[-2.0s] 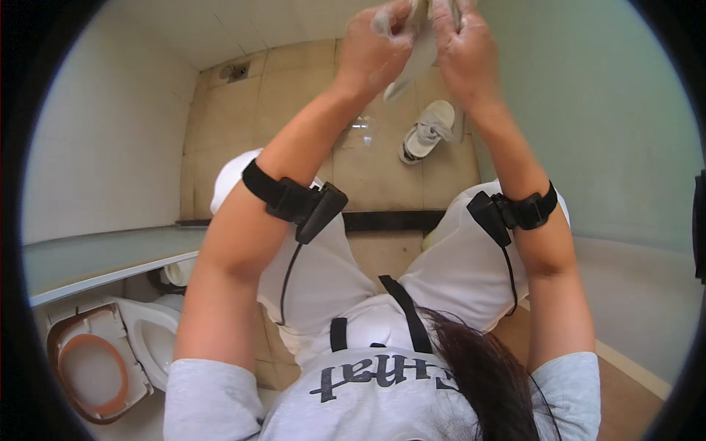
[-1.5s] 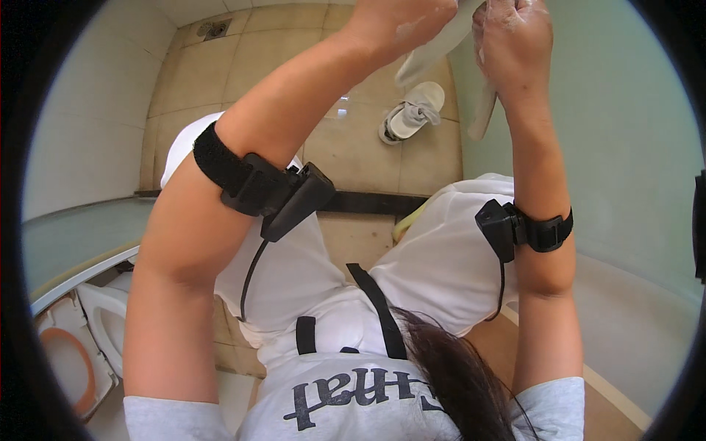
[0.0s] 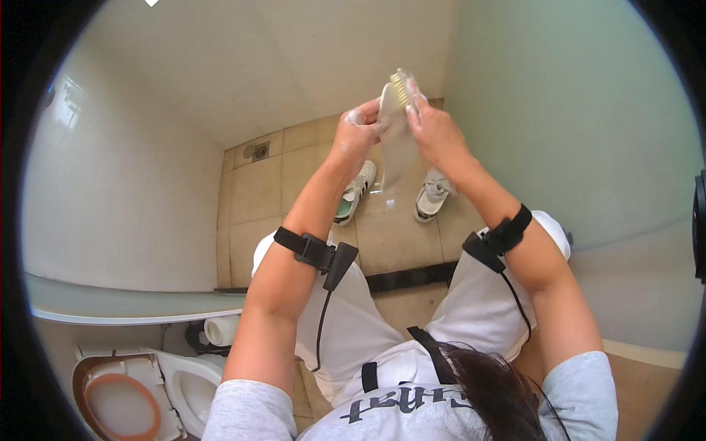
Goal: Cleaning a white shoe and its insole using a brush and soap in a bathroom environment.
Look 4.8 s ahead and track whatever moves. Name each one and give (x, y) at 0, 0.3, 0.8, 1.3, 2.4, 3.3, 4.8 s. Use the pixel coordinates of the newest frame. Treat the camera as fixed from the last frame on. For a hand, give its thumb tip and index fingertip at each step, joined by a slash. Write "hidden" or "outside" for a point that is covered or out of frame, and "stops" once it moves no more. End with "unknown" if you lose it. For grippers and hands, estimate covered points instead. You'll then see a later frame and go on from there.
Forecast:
white insole: (396, 143) (401, 130) (410, 171) (391, 139) (387, 144) (393, 127) (388, 146)
scrub brush with yellow bristles: (405, 95) (383, 130) (389, 106) (403, 98) (397, 106) (375, 127) (402, 112)
left hand: (391, 119)/(394, 102) (379, 120)/(380, 101) (386, 122)/(386, 101) (390, 123)/(390, 99) (385, 125)/(385, 103) (374, 122)/(374, 99) (384, 123)/(383, 96)
right hand: (409, 112)/(411, 81) (389, 150)/(390, 116) (394, 122)/(397, 92) (408, 116)/(415, 92) (406, 127)/(409, 101) (390, 149)/(390, 119) (410, 134)/(413, 109)

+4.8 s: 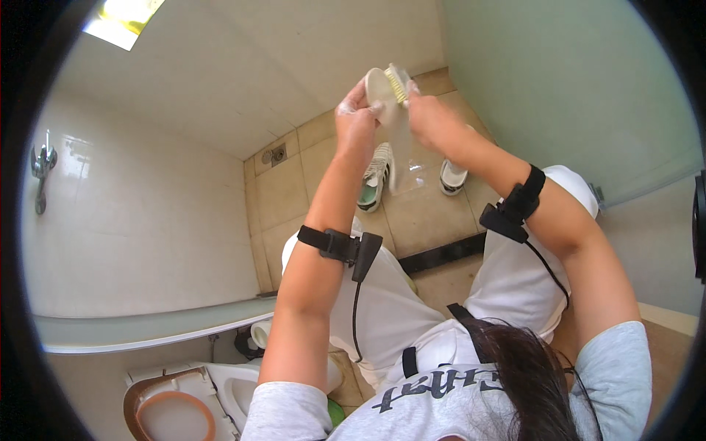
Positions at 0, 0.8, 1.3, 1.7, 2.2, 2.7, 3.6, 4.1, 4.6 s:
white insole: (395, 127) (396, 104) (397, 104) (400, 133) (396, 120) (399, 109) (405, 135) (374, 89) (386, 90)
scrub brush with yellow bristles: (402, 90) (371, 110) (373, 107) (390, 83) (401, 82) (410, 71) (370, 96) (372, 103) (376, 102)
left hand: (385, 105)/(378, 79) (373, 101)/(366, 77) (376, 103)/(371, 79) (382, 103)/(378, 80) (383, 98)/(381, 77) (385, 95)/(383, 77) (403, 132)/(400, 118) (380, 104)/(377, 83) (383, 104)/(380, 85)
right hand: (414, 111)/(412, 85) (389, 128)/(388, 99) (395, 131)/(391, 99) (406, 107)/(406, 77) (418, 106)/(417, 77) (415, 80)/(417, 70) (407, 109)/(375, 74) (400, 121)/(384, 99) (395, 117)/(382, 95)

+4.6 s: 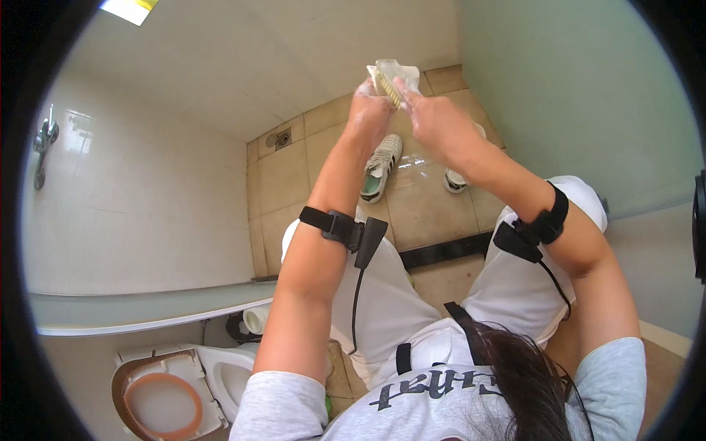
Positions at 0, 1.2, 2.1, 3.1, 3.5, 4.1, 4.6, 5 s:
white insole: (404, 79) (411, 83) (417, 90) (396, 80) (386, 79) (374, 75) (383, 73) (424, 66)
scrub brush with yellow bristles: (394, 90) (391, 86) (411, 57) (402, 62) (404, 78) (404, 86) (434, 84) (462, 43)
left hand: (400, 93)/(398, 73) (408, 95)/(405, 78) (427, 102)/(427, 83) (415, 91)/(412, 73) (403, 86)/(396, 68) (374, 78)/(365, 61) (377, 77)/(375, 64) (406, 84)/(414, 77)
right hand: (412, 108)/(400, 83) (408, 102)/(402, 77) (426, 76)/(420, 52) (423, 83)/(420, 62) (420, 95)/(421, 74) (415, 104)/(419, 82) (432, 71)/(429, 86) (439, 53)/(444, 57)

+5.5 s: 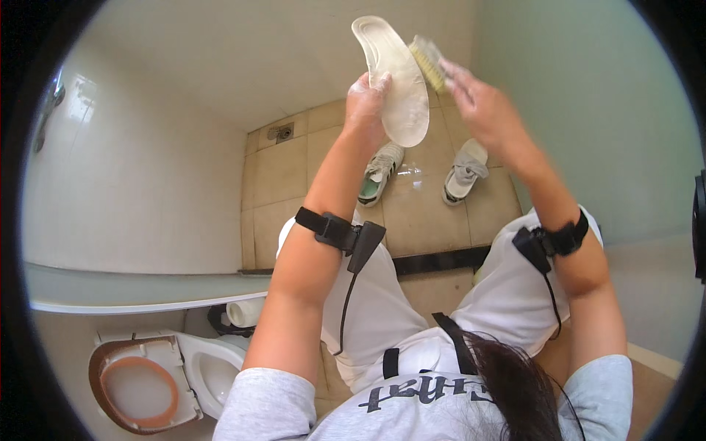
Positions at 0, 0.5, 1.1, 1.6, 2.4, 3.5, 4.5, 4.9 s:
white insole: (397, 79) (410, 77) (409, 82) (421, 94) (407, 84) (427, 98) (404, 86) (400, 87)
scrub brush with yellow bristles: (435, 68) (436, 80) (419, 82) (421, 72) (405, 97) (412, 56) (399, 91) (392, 97)
left hand: (392, 76)/(394, 70) (406, 84)/(404, 83) (390, 67)/(398, 68) (388, 64)/(409, 63) (359, 63)/(393, 70) (390, 59)/(415, 57) (352, 71)/(386, 62) (351, 64)/(389, 60)
right hand: (449, 88)/(447, 61) (435, 94)/(439, 68) (423, 101)/(426, 71) (427, 96)/(428, 64) (414, 120)/(411, 87) (418, 77)/(419, 44) (411, 115)/(411, 80) (406, 119)/(407, 81)

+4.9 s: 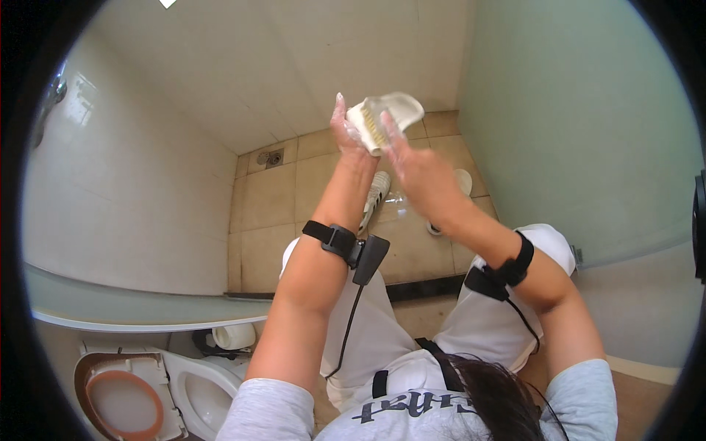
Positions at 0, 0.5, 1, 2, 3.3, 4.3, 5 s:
white insole: (386, 118) (393, 105) (414, 125) (408, 143) (407, 126) (422, 135) (411, 128)
scrub brush with yellow bristles: (378, 129) (432, 86) (453, 90) (415, 126) (403, 139) (417, 106) (404, 123)
left hand: (341, 95)/(377, 91) (348, 86)/(393, 80) (430, 135)/(422, 121) (414, 143)/(409, 116) (414, 141)/(409, 117) (425, 150)/(432, 128) (414, 140)/(420, 126)
right hand: (391, 150)/(393, 114) (422, 99)/(431, 92) (434, 102)/(443, 95) (426, 145)/(422, 113) (413, 159)/(413, 122) (427, 126)/(427, 93) (416, 145)/(414, 109)

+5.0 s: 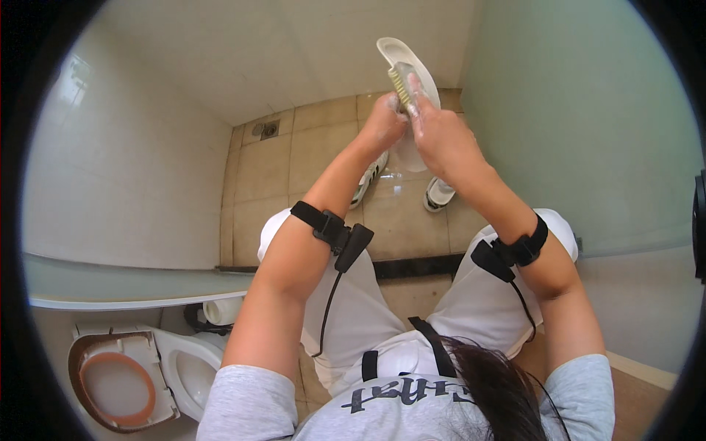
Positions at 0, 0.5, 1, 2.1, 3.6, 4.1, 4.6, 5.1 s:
white insole: (413, 99) (426, 111) (438, 128) (419, 107) (412, 109) (419, 112) (415, 98) (404, 91)
scrub brush with yellow bristles: (406, 93) (428, 69) (443, 67) (428, 75) (423, 84) (438, 82) (436, 80) (422, 96)
left hand: (415, 112)/(422, 99) (432, 121)/(440, 102) (446, 132)/(455, 114) (429, 113)/(426, 91) (421, 113)/(416, 92) (428, 119)/(424, 93) (425, 109)/(418, 81) (414, 101)/(400, 71)
right hand: (418, 116)/(417, 80) (437, 91)/(439, 60) (450, 90)/(452, 59) (444, 99)/(443, 67) (440, 115)/(443, 83) (453, 109)/(455, 80) (451, 104)/(454, 81) (437, 126)/(440, 99)

